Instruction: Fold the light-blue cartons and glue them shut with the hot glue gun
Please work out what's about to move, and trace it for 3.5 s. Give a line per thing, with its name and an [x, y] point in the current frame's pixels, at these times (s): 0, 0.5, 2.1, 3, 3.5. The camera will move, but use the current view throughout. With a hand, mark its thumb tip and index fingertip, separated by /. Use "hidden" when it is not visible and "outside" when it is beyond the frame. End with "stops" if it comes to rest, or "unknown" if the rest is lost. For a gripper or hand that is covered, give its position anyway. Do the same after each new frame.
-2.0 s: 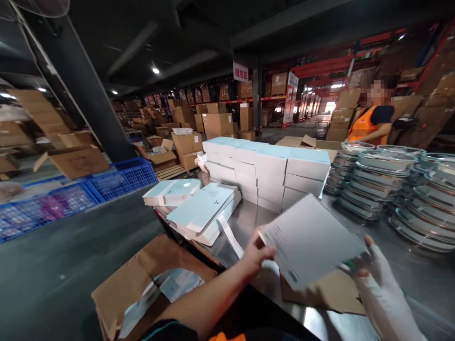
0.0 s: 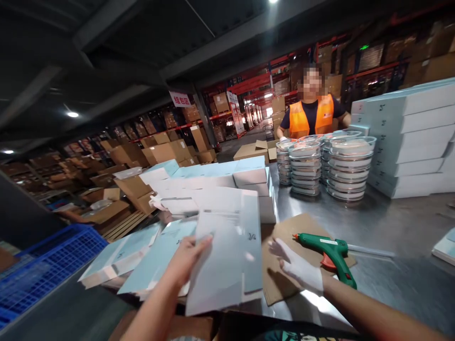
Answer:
light-blue carton: [225, 249] [302, 253] [292, 265] [298, 270] [306, 277]
green hot glue gun: [329, 252] [329, 252] [376, 231] [337, 247] [350, 288]
left hand: [213, 238]/[212, 246] [294, 258]/[251, 219] [274, 250]/[263, 232] [277, 250]/[267, 234] [290, 257]/[280, 240]

